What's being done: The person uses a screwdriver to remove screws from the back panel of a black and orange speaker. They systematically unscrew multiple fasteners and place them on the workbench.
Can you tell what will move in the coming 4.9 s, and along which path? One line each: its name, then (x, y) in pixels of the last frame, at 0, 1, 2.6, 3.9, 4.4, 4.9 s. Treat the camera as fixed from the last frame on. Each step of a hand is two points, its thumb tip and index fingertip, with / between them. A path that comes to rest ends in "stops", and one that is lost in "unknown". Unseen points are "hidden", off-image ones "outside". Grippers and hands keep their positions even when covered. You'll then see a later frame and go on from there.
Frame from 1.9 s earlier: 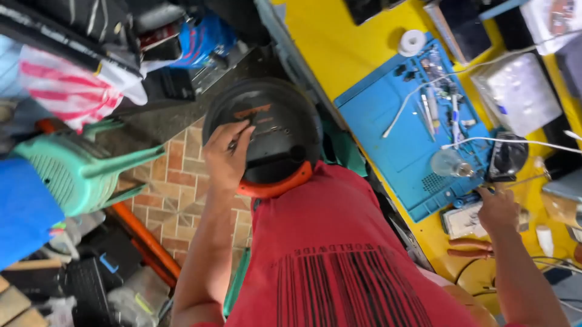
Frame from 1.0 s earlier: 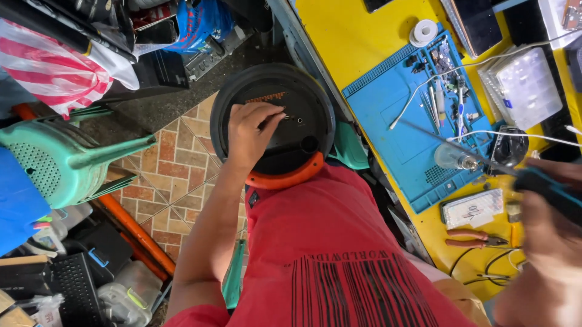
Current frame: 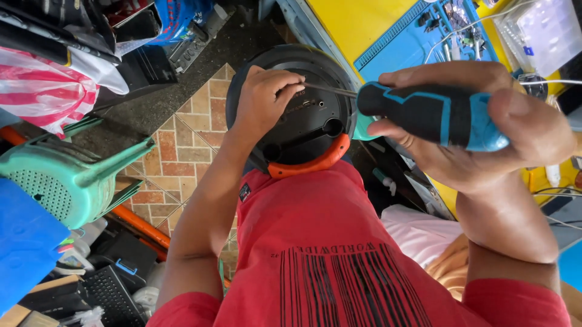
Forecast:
blue and black screwdriver: (418, 109) (384, 85) (364, 79) (371, 69) (351, 69) (358, 59)
left hand: (301, 84)/(303, 81) (295, 75)/(313, 59) (325, 78)/(317, 86) (319, 81)/(327, 74) (322, 79)/(309, 89) (281, 80)/(277, 41)
right hand: (398, 122)/(439, 101) (361, 98)/(422, 68) (360, 93)/(379, 52) (416, 86)/(338, 84) (333, 90)/(426, 68) (349, 63)/(420, 26)

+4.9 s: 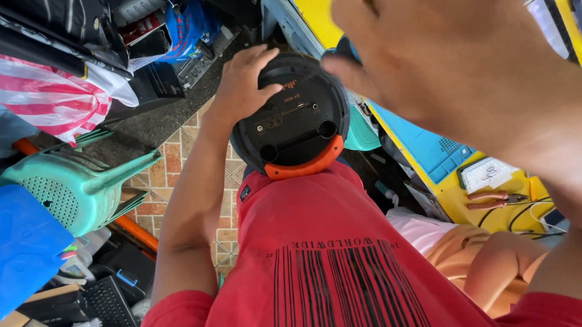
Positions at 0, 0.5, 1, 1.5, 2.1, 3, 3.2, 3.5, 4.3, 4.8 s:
blue and black screwdriver: (342, 51) (340, 91) (343, 81) (340, 81) (339, 82) (319, 87) (288, 105) (283, 75) (464, 115) (512, 133)
left hand: (280, 85)/(277, 50) (279, 89)/(266, 54) (282, 91)/(270, 57) (283, 90)/(269, 56) (281, 90)/(269, 56) (318, 93)/(338, 79) (327, 87)/(337, 86) (332, 70)/(340, 78) (412, 151)/(404, 141) (410, 47)/(408, 54)
right hand: (335, 56)/(392, 19) (364, 109)/(379, 74) (356, 99)/(403, 78) (340, 98)/(396, 70) (401, 83)/(374, 86) (379, 142)/(386, 32) (580, 110)/(572, 118) (492, 142)/(489, 148) (463, 122)/(459, 92) (504, 134)/(565, 137)

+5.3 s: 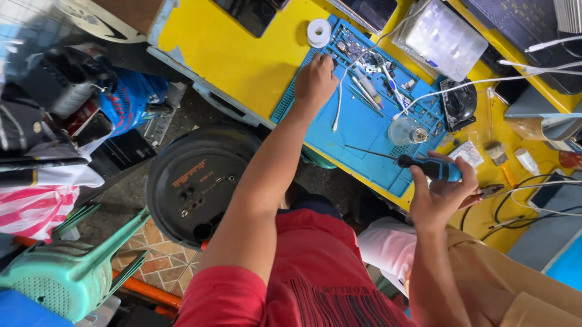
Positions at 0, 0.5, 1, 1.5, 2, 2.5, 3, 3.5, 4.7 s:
blue and black screwdriver: (416, 164) (372, 198) (233, 295) (234, 279) (224, 261) (248, 260) (199, 294) (216, 264) (211, 276)
left hand: (330, 71)/(328, 71) (226, 182)/(228, 171) (229, 196)/(229, 190) (233, 194)/(231, 188) (229, 187)/(241, 182) (224, 193)/(238, 188) (222, 213)/(243, 213) (227, 214)/(241, 215) (226, 219)/(239, 212)
right hand: (413, 168)/(456, 162) (369, 219)/(387, 170) (267, 290)/outside (278, 270)/outside (264, 249)/(210, 296) (260, 279)/(243, 275) (235, 302)/(183, 314) (315, 255)/(195, 288) (303, 271)/(189, 302)

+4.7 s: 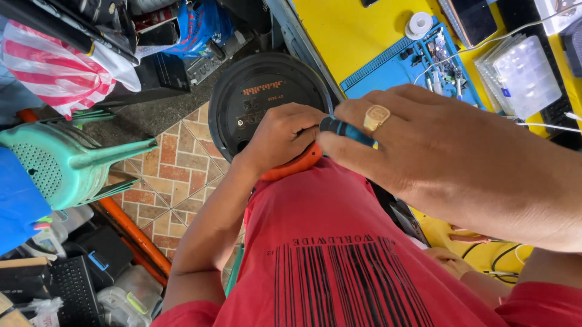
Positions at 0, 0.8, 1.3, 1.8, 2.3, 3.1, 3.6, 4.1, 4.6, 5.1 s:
blue and black screwdriver: (342, 130) (338, 126) (335, 131) (327, 132) (339, 115) hidden hidden (278, 140) (240, 72) (227, 62)
left hand: (319, 122)/(331, 122) (312, 126)/(326, 125) (321, 128)/(332, 126) (321, 130)/(333, 125) (320, 126)/(331, 120) (311, 125)/(326, 124) (321, 133)/(332, 129) (312, 150)/(309, 122) (229, 131)/(237, 117) (225, 126)/(228, 108)
right hand: (422, 161)/(327, 135) (381, 141)/(303, 120) (402, 150)/(337, 138) (328, 163)/(377, 144) (326, 124)/(383, 121) (365, 130)/(363, 142) (357, 150)/(336, 145) outside (409, 63)/(415, 66) (426, 69)/(429, 64)

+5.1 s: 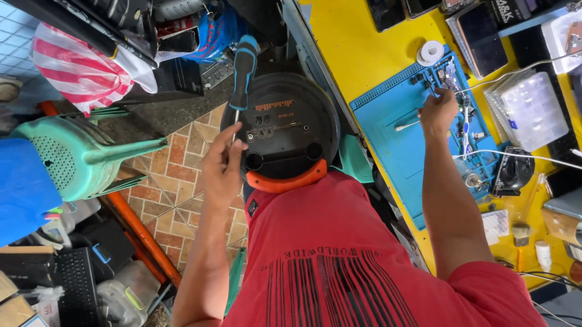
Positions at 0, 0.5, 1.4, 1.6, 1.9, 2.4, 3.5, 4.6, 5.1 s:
blue and black screwdriver: (241, 84) (333, 82) (362, 108) (420, 104) (427, 132) (408, 176) (303, 176) (300, 192) (279, 195)
left hand: (235, 143)/(239, 126) (323, 150)/(322, 134) (292, 170)/(298, 162) (266, 157)/(267, 150) (274, 156)/(275, 148) (279, 158)/(279, 153) (270, 150)/(282, 135) (295, 177)/(295, 161) (298, 178)/(301, 163)
right hand: (433, 96)/(438, 91) (335, 143)/(339, 114) (367, 111)/(413, 68) (440, 105)/(487, 67) (450, 149)/(444, 115) (416, 202)/(391, 156) (322, 193)/(295, 196) (277, 233)/(335, 190) (271, 229)/(311, 197)

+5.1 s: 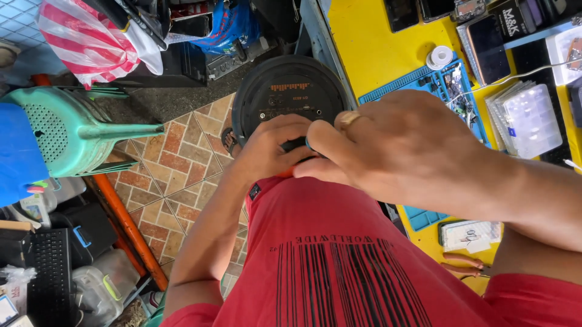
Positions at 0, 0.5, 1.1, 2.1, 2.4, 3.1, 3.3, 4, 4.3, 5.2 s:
blue and black screwdriver: (312, 143) (313, 142) (309, 139) (309, 151) (310, 142) (305, 142) (311, 141) (314, 144) (302, 144) (267, 145)
left hand: (316, 149)/(320, 135) (310, 140)/(304, 135) (302, 134)/(309, 132) (297, 134)/(303, 135) (307, 141)/(314, 137) (308, 144)/(311, 135) (307, 140)/(313, 133) (302, 143)/(309, 139) (300, 144)/(308, 140) (295, 135)/(303, 130)
right hand: (299, 178)/(346, 145) (299, 170)/(369, 151) (348, 153)/(303, 145) (348, 149)/(302, 157) (297, 176)/(361, 146) (333, 162)/(330, 137) (316, 171)/(354, 137) (320, 167)/(339, 161) (307, 139)/(313, 151) (454, 80)/(420, 47)

